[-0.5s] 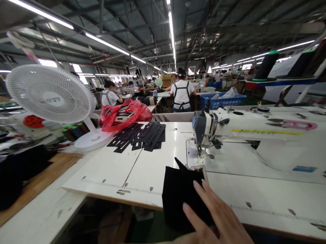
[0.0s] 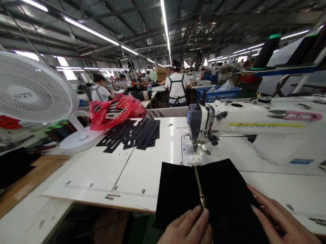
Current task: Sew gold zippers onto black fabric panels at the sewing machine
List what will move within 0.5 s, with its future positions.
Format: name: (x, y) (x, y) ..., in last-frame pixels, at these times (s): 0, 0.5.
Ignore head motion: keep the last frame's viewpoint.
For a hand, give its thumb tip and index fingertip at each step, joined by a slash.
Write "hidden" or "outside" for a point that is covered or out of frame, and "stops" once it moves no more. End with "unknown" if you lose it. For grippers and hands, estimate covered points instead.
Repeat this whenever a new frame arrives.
black fabric panel with gold zipper: (204, 201) (200, 196)
right hand: (252, 211)/(248, 187) (216, 195)/(199, 191)

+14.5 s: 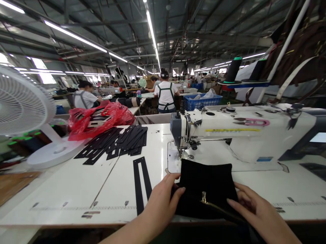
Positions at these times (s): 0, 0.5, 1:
black fabric panel with gold zipper: (208, 195) (204, 198) (220, 218)
left hand: (179, 187)/(181, 175) (187, 204)/(192, 199) (192, 196)/(197, 197)
right hand: (229, 196)/(227, 184) (226, 202)/(224, 194) (243, 198)/(241, 200)

